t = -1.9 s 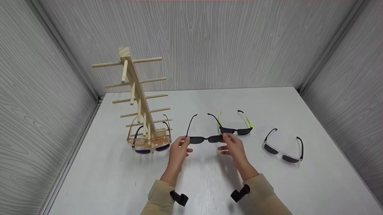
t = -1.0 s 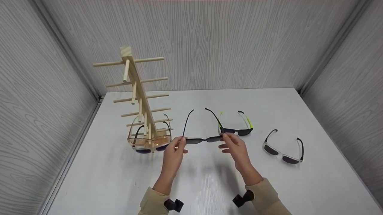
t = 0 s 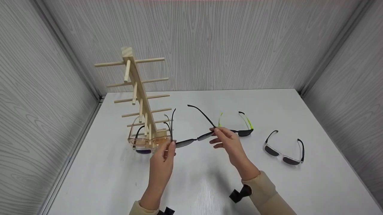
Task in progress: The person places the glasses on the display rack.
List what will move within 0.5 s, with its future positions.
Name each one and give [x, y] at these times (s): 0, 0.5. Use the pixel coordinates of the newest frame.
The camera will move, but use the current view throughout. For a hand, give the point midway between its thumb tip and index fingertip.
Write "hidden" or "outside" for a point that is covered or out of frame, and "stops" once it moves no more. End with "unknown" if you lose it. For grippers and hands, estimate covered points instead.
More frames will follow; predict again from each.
black sunglasses: [196, 139] [186, 137]
left hand: [172, 139] [164, 140]
right hand: [210, 127] [200, 123]

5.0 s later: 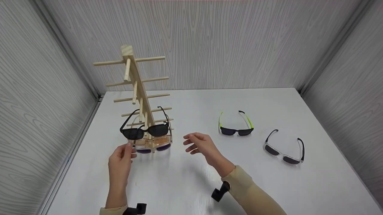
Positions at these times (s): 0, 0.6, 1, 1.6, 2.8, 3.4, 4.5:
left hand: [129, 140] [142, 147] [151, 150] [162, 150] [193, 146] [204, 140] [216, 132]
right hand: [184, 134] [196, 138] [204, 141] [217, 143] [238, 143] [250, 136] [251, 128]

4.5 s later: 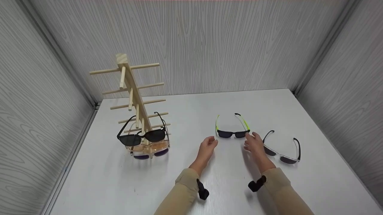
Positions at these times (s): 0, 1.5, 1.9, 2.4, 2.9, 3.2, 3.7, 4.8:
sunglasses with neon green arms: [233, 133] [234, 133] [232, 135] [231, 136] [228, 138] [227, 139] [224, 141] [218, 145]
left hand: [213, 135] [218, 129] [217, 130] [214, 131] [211, 132] [209, 133] [206, 135] [199, 141]
right hand: [248, 129] [244, 129] [243, 129] [242, 131] [240, 133] [239, 134] [236, 135] [230, 136]

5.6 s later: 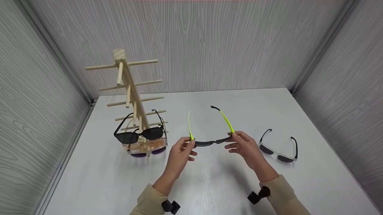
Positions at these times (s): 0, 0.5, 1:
sunglasses with neon green arms: [215, 142] [212, 137] [205, 132]
left hand: [193, 137] [189, 134] [180, 131]
right hand: [227, 132] [225, 126] [217, 119]

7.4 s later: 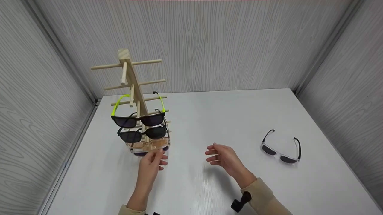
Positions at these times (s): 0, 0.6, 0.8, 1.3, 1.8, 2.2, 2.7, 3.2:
left hand: [161, 147] [174, 148] [178, 149] [189, 149] [199, 149] [207, 148] [219, 148] [231, 145]
right hand: [207, 144] [216, 149] [220, 149] [229, 150] [241, 154] [255, 155] [271, 159] [288, 161]

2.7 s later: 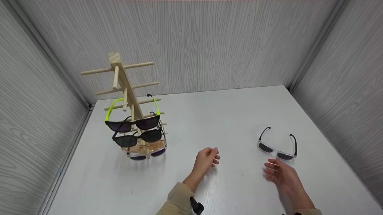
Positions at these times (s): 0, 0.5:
left hand: [216, 148] [228, 144]
right hand: [269, 156] [284, 158]

